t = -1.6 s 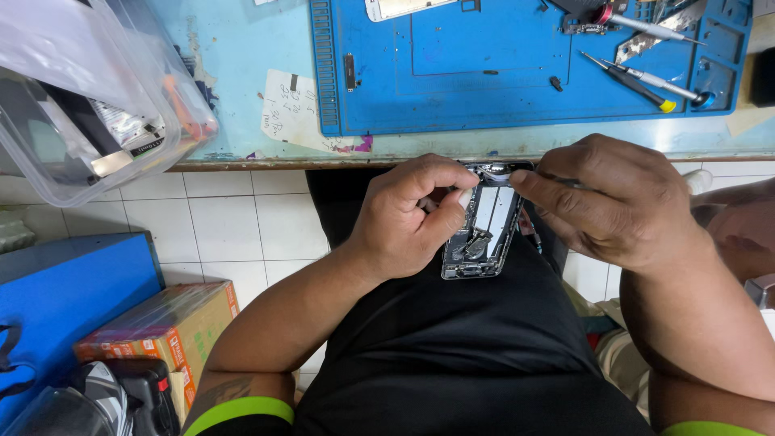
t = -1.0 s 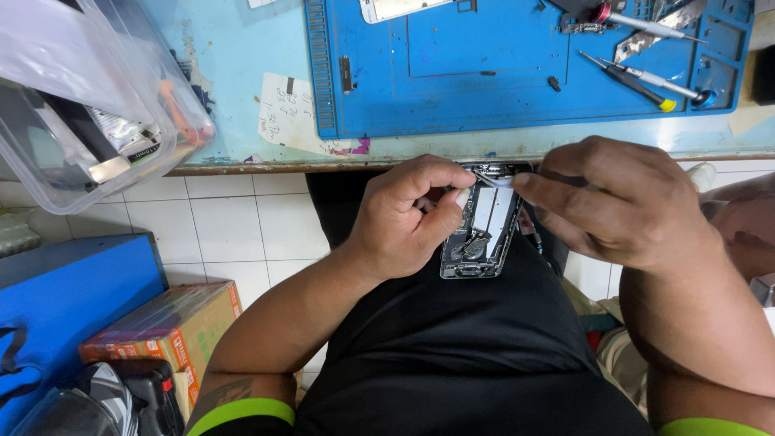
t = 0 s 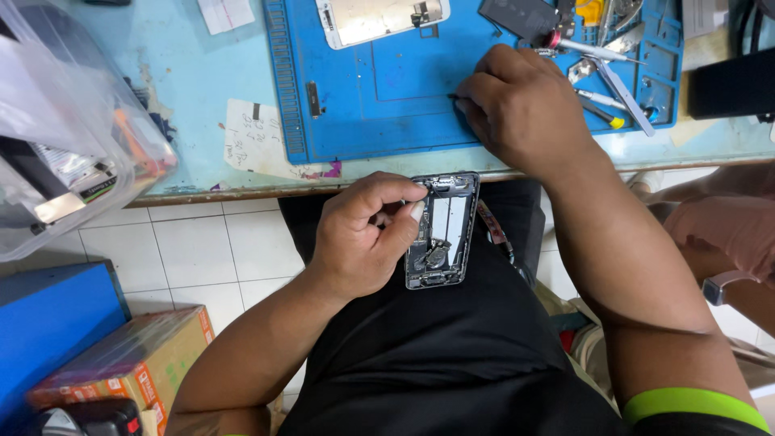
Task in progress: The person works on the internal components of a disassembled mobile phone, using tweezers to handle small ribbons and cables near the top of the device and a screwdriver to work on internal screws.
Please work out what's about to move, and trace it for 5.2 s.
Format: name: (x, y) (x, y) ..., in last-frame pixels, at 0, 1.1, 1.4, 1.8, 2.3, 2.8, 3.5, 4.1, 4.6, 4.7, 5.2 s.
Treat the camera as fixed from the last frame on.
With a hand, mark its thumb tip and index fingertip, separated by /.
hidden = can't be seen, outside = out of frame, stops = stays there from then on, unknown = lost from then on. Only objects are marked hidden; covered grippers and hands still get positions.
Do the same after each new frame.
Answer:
opened phone housing: (440, 231) (437, 235) (448, 238) (445, 242) (441, 245) (440, 246) (447, 246) stops
small thin black phone part: (454, 96) (497, 134) (452, 191) (445, 189) (433, 193) hidden hidden hidden hidden hidden hidden
left hand: (418, 211)/(418, 193) (418, 212)/(420, 195) (434, 216)/(438, 197) (441, 220)/(441, 201) (435, 209)/(435, 180) (434, 204)/(434, 196) (432, 205)/(434, 191) (433, 209)/(438, 191) (427, 208)/(433, 188) (429, 205)/(432, 185) (424, 193)/(429, 180)
right hand: (463, 106)/(468, 97) (511, 121)/(506, 130) (460, 188)/(469, 177) (451, 187)/(465, 177) (452, 195)/(451, 182) (446, 198)/(450, 190) (450, 216)/(471, 200) (441, 209)/(459, 205) (442, 209)/(454, 196) (447, 213)/(459, 203) (465, 190)/(475, 189)

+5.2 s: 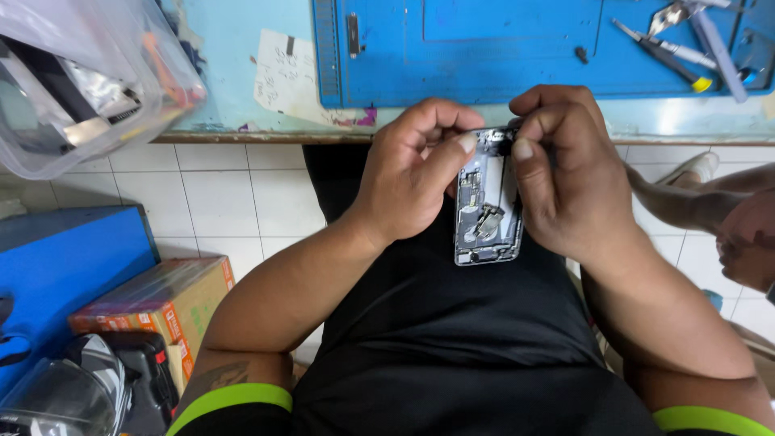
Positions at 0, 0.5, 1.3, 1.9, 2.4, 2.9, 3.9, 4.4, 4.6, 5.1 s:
opened phone housing: (490, 196) (490, 203) (492, 209) (492, 212) (498, 212) (500, 212) (506, 217) (513, 223) (515, 222) (525, 228)
left hand: (469, 142)/(477, 128) (458, 128)/(483, 123) (465, 139)/(488, 131) (468, 144)/(489, 135) (474, 148)/(489, 133) (473, 149)/(489, 134) (487, 170)/(493, 141) (490, 171)/(491, 138) (487, 170)/(490, 134) (491, 188)/(517, 154)
right hand: (517, 140)/(529, 139) (528, 149)/(531, 152) (523, 164)/(526, 154) (516, 172)/(524, 149) (521, 153)/(523, 150) (542, 149)/(530, 154) (518, 150)/(531, 146) (513, 153)/(525, 153) (514, 156)/(528, 153) (563, 149)/(555, 157)

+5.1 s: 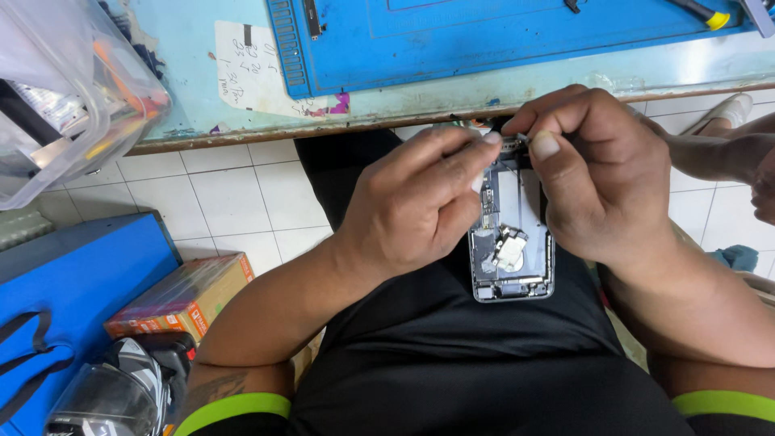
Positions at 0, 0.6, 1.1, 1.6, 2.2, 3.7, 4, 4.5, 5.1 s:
opened phone housing: (511, 219) (522, 226) (525, 223) (534, 228) (537, 234) (521, 242) (525, 243) (523, 247) (516, 253)
left hand: (473, 179)/(494, 141) (492, 193)/(507, 154) (493, 196)/(508, 162) (488, 205)/(523, 151) (500, 213)/(522, 171) (480, 178)/(498, 149) (488, 185)/(506, 151) (491, 193)/(513, 159) (482, 187)/(503, 173)
right hand: (545, 130)/(538, 139) (565, 145)/(554, 153) (564, 141)/(552, 146) (567, 145)/(555, 150) (561, 150)/(554, 155) (520, 161)/(542, 147) (525, 166)/(544, 147) (525, 169)/(538, 147) (508, 176)/(521, 156)

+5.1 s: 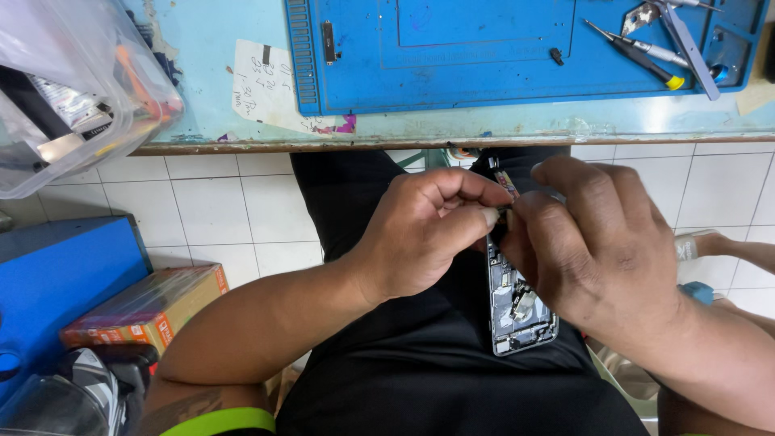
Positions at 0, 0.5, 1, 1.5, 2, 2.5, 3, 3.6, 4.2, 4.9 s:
opened phone housing: (519, 280) (520, 282) (518, 284) (516, 283) (514, 284) (523, 289) (522, 286) (525, 287) (520, 293) (519, 299)
left hand: (490, 216)/(508, 204) (492, 219)/(510, 207) (491, 226)/(499, 222) (488, 226)/(501, 217) (493, 225)/(513, 202) (486, 225)/(505, 212) (483, 222)/(494, 211) (492, 225)/(503, 211) (496, 236)/(514, 194) (512, 259)/(529, 197)
right hand: (516, 208)/(533, 192) (511, 223)/(528, 200) (525, 233)/(527, 210) (514, 245)/(511, 211) (515, 236)/(513, 212) (524, 238)/(519, 212) (531, 242)/(517, 218) (523, 226)/(529, 205) (537, 234)/(552, 220) (543, 248)/(553, 219)

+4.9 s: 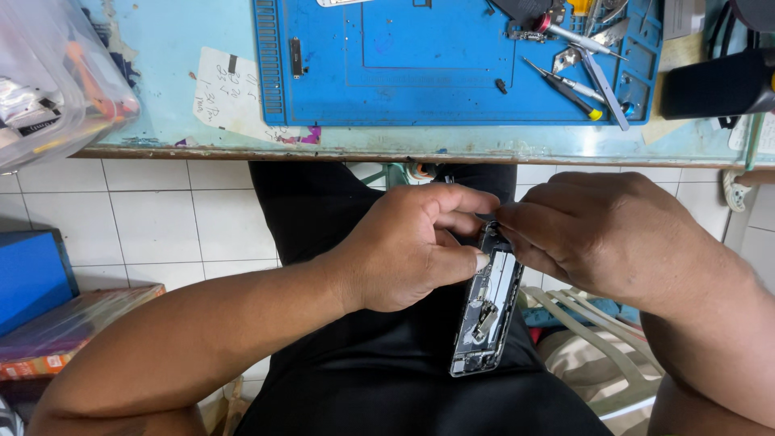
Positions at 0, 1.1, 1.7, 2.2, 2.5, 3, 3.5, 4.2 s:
opened phone housing: (489, 298) (479, 298) (482, 297) (431, 259) (413, 247) (414, 251) (417, 249) (440, 254)
metal tweezers: (604, 88) (604, 88) (604, 88) (604, 88) (604, 88) (607, 93) (631, 80) (518, 214)
left hand: (482, 260)/(496, 204) (477, 259)/(486, 218) (468, 242)/(479, 210) (443, 193)/(479, 184) (424, 180)/(464, 177) (421, 187)/(458, 172) (420, 177)/(465, 169) (440, 194)/(484, 167)
right hand: (509, 251)/(518, 223) (491, 243)/(499, 219) (489, 229)/(501, 215) (489, 210)/(492, 199) (494, 208)/(499, 194) (624, 110)/(635, 98) (637, 90)/(649, 96) (517, 215)/(531, 188)

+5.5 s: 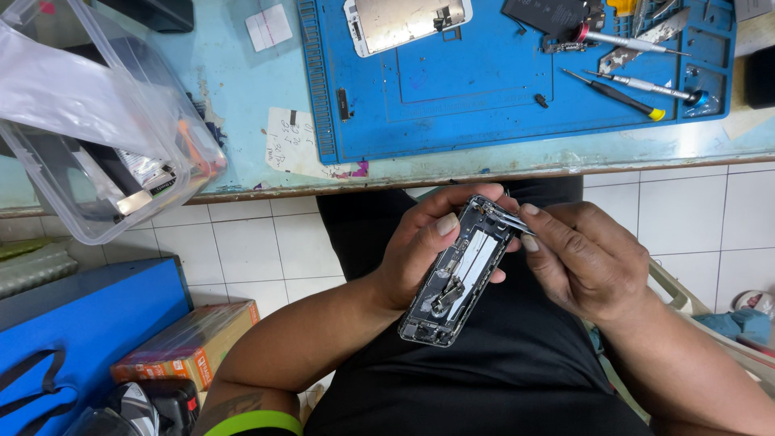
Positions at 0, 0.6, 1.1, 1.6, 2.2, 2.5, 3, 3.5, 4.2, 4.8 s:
opened phone housing: (458, 270) (461, 271) (461, 267) (462, 266) (456, 264) (457, 268) (460, 266) (461, 261) (468, 264) (476, 265)
left hand: (452, 220)/(496, 194) (454, 221)/(500, 189) (456, 220)/(497, 192) (455, 218)/(497, 191) (448, 212)/(494, 183) (452, 217)/(498, 192) (454, 215)/(496, 184) (451, 211)/(496, 182) (457, 211)/(495, 181) (461, 217)/(492, 175)
right hand: (524, 229)/(528, 205) (522, 232)/(527, 208) (529, 234)/(529, 211) (517, 233)/(522, 212) (530, 238)/(525, 216) (533, 232)/(527, 212) (522, 231)/(523, 210) (513, 229)/(520, 210) (513, 236)/(530, 226) (524, 230)/(535, 221)

